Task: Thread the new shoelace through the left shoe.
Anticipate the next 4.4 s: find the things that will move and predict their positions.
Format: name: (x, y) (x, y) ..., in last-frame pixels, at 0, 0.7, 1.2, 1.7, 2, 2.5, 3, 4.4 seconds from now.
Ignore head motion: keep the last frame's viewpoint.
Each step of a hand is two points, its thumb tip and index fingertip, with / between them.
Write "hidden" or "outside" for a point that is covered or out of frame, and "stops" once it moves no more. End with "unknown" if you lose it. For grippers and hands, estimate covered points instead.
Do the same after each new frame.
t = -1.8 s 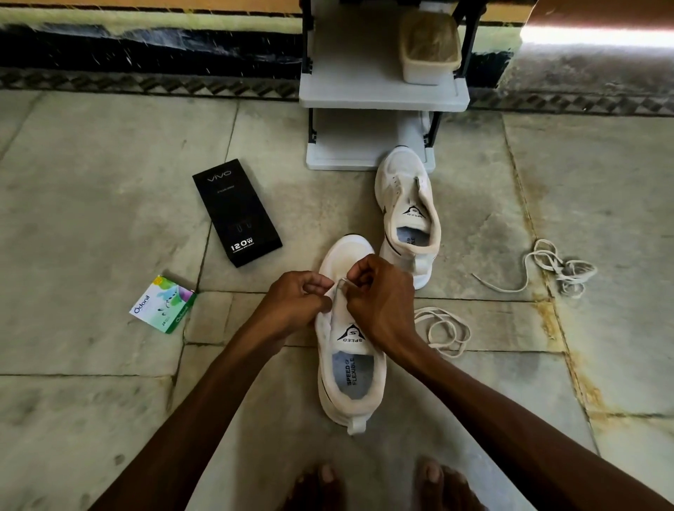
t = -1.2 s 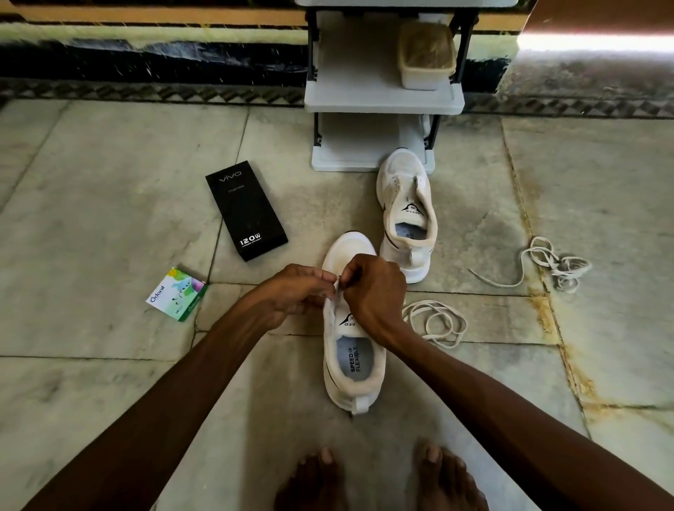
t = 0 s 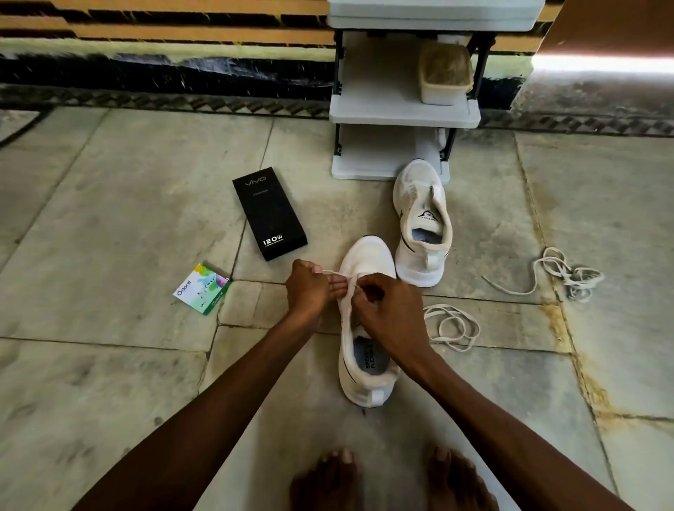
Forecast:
white shoelace: (451, 325) (451, 324) (327, 230) (436, 300) (354, 227) (322, 298) (333, 241) (383, 251)
left hand: (318, 273)/(325, 272) (315, 273)/(336, 275) (286, 136)/(295, 121) (348, 277)/(347, 285) (343, 208)/(343, 218) (339, 250)/(342, 262) (330, 217)/(338, 227) (372, 248)/(378, 244)
right hand: (358, 289)/(356, 283) (351, 284)/(350, 295) (351, 289)/(350, 297) (353, 292)/(356, 305) (349, 289)/(354, 299) (350, 291)/(358, 308) (350, 289)/(356, 303) (390, 257)/(397, 246)

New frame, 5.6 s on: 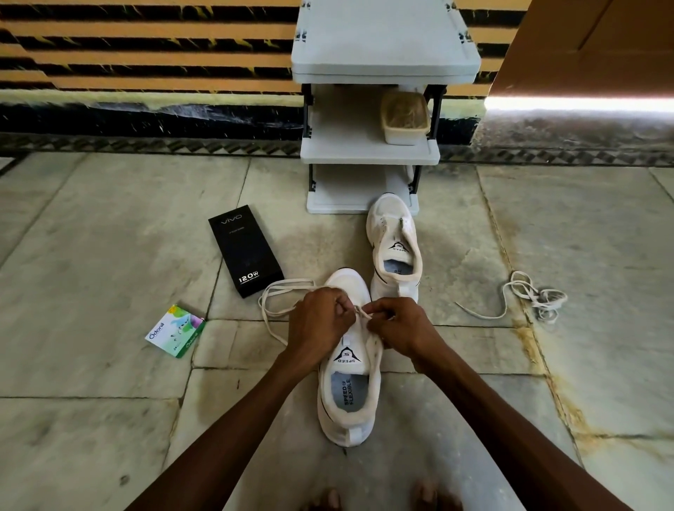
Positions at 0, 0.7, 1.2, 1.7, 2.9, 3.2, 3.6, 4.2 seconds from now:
white sneaker: (350, 356) (350, 357) (350, 360) (349, 360) (338, 368) stops
white shoelace: (282, 298) (282, 298) (283, 300) (282, 299) (280, 301) (278, 300) (278, 302) (328, 281)
left hand: (353, 309)/(351, 314) (353, 311)/(351, 315) (351, 308)/(356, 313) (358, 313)/(356, 310) (349, 333)/(344, 325) (343, 332)/(347, 323) (349, 324)/(347, 324) (335, 280)/(337, 257)
right hand: (374, 321)/(365, 313) (382, 322)/(362, 313) (371, 321)/(365, 312) (371, 322)/(365, 312) (352, 332)/(349, 316) (348, 319)/(350, 319) (361, 316)/(356, 317) (367, 314)/(369, 311)

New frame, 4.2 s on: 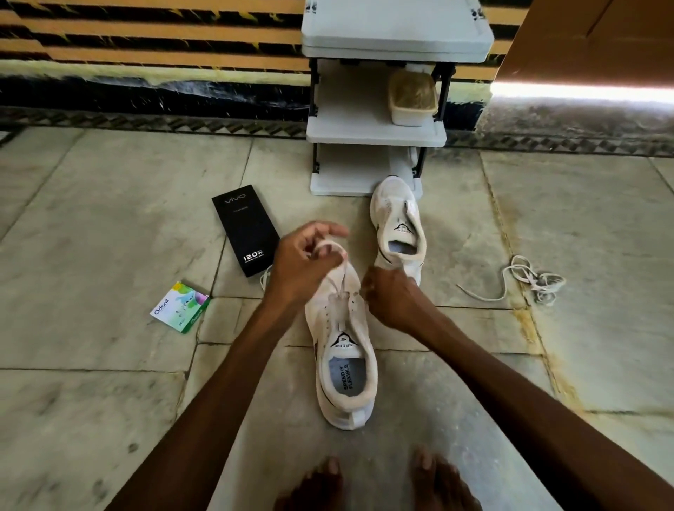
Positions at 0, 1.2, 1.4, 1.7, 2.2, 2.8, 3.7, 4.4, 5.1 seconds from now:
white shoelace: (335, 258) (285, 274) (283, 273) (364, 260) (368, 272) (327, 254) outside outside (267, 241)
left hand: (343, 256)/(346, 232) (350, 308)/(342, 275) (349, 308)/(340, 273) (349, 309)/(342, 273) (346, 301)/(336, 267) (329, 194)/(350, 190) outside unknown
right hand: (372, 292)/(373, 290) (364, 293)/(379, 307) (361, 274)/(356, 289) (366, 230)/(370, 256) (371, 287)/(377, 289) (367, 209)/(374, 206) unknown

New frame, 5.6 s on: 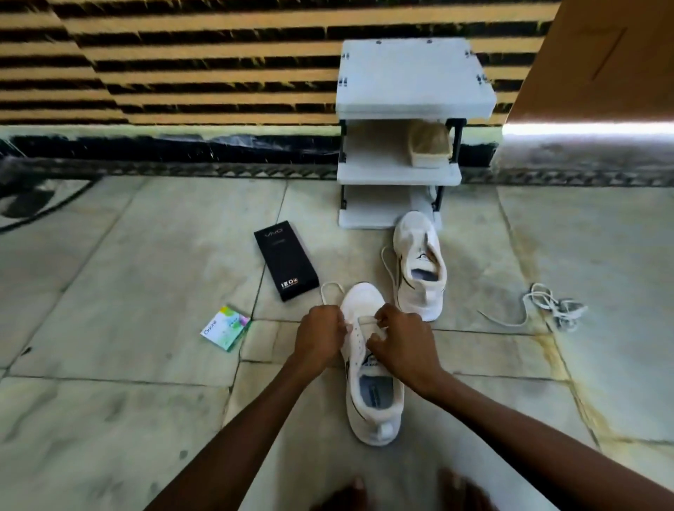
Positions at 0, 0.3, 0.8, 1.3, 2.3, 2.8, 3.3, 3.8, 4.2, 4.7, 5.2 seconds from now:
white sneaker: (369, 363) (369, 362) (371, 361) (376, 344) (376, 344) (376, 344) (376, 344) (376, 344) (375, 363) stops
white shoelace: (332, 287) (331, 289) (334, 313) (351, 226) outside outside outside (397, 287) (338, 274) stops
left hand: (350, 323)/(341, 325) (343, 316)/(339, 318) (319, 312)/(331, 315) (346, 143)/(343, 137) outside outside outside (351, 282)/(356, 285) (366, 321)/(368, 321) (373, 321)/(376, 326) (372, 324)/(374, 324)
right hand: (369, 334)/(376, 318) (378, 335)/(381, 324) (375, 327)/(384, 325) (389, 134)/(386, 140) outside outside outside (391, 256)/(398, 266) (373, 340)/(385, 332) (392, 335)/(385, 328) (383, 318)/(375, 317)

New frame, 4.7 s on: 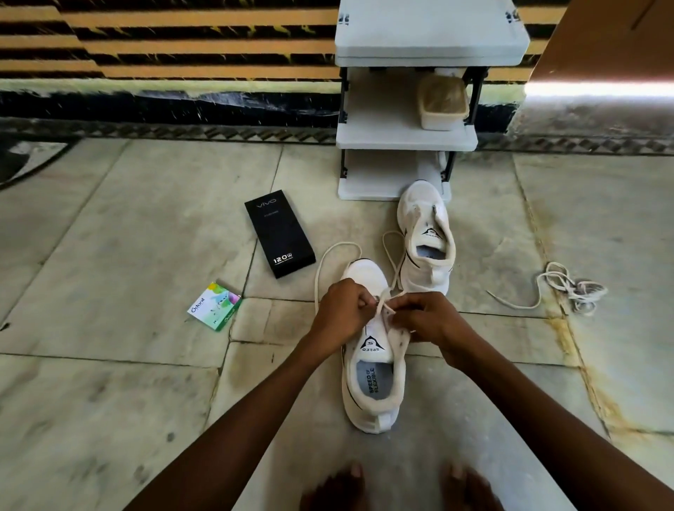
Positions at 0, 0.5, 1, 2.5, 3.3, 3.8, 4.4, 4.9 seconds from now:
white shoelace: (332, 249) (333, 248) (336, 247) (336, 248) (421, 256) (400, 268) (394, 277) (400, 296)
left hand: (373, 302)/(376, 308) (372, 305)/(373, 305) (370, 305)/(375, 301) (376, 302)/(379, 307) (381, 321)/(373, 300) (381, 315)/(372, 283) stops
right hand: (394, 318)/(386, 310) (383, 299)/(375, 297) (388, 302)/(376, 298) (394, 305)/(387, 308) (459, 193)/(456, 196) (398, 267)/(396, 290) (389, 307)/(396, 321) (418, 311)/(424, 316)

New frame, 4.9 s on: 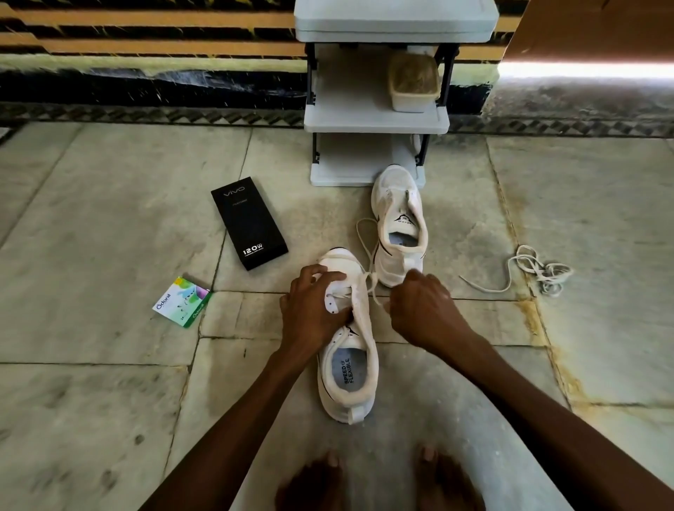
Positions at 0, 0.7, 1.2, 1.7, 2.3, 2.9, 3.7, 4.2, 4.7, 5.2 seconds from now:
white shoelace: (373, 284) (395, 334) (358, 235) (359, 239) (361, 240) (361, 239) (358, 241) (360, 241) (321, 293) (320, 273)
left hand: (355, 306)/(342, 275) (332, 299)/(319, 299) (321, 297)/(323, 299) (317, 299)/(323, 300) (322, 297)/(326, 301) (323, 298)/(325, 300) (328, 300)/(328, 297) (308, 295)/(308, 298) (294, 229)/(298, 227) (294, 189)/(314, 187)
right hand: (390, 300)/(396, 304) (321, 254)/(325, 252) (337, 289)/(336, 291) (336, 293)/(340, 300) (331, 294)/(334, 300) (330, 297)/(330, 297) (337, 299)/(335, 303) (319, 311)/(338, 325) (335, 321)/(350, 333) (334, 321)/(357, 332)

